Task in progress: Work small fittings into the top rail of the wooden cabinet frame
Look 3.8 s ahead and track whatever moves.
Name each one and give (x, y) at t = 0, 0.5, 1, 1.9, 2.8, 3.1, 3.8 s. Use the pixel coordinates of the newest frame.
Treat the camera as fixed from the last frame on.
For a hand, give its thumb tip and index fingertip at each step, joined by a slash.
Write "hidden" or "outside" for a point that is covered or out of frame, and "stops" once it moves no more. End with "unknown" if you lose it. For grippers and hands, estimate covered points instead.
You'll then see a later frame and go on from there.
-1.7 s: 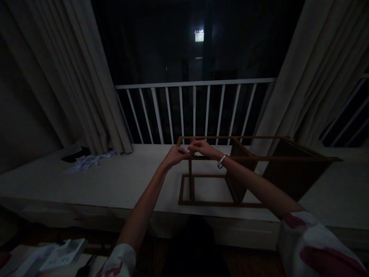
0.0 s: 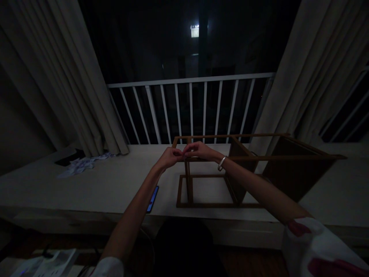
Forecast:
left hand: (187, 157)/(185, 158) (188, 157)/(186, 158) (188, 157)/(186, 158) (188, 157)/(186, 158) (185, 158)/(186, 158) (179, 158)/(181, 154) (180, 155)/(180, 157)

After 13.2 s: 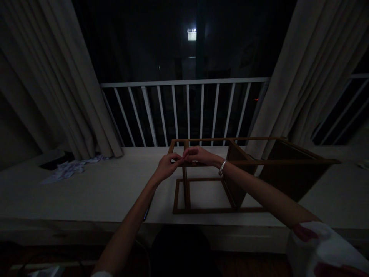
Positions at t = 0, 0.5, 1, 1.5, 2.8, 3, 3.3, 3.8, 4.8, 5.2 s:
small metal hex key: (191, 162) (191, 161) (191, 161) (190, 161) (183, 162) (180, 161) (178, 162) (180, 161) stops

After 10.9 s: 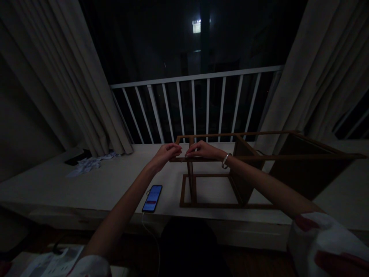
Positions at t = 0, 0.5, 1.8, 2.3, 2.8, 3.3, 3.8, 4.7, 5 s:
left hand: (180, 148)/(182, 150) (182, 159)/(183, 159) (179, 155)/(184, 155) (181, 154)/(186, 154) (183, 159)/(187, 154) (182, 159)/(187, 156) (189, 156)/(188, 157) stops
right hand: (190, 157)/(186, 156) (190, 157)/(187, 157) (191, 158)/(189, 158) (191, 157)/(187, 156) (191, 158)/(188, 158) (191, 157)/(189, 157) (191, 152)/(187, 148) stops

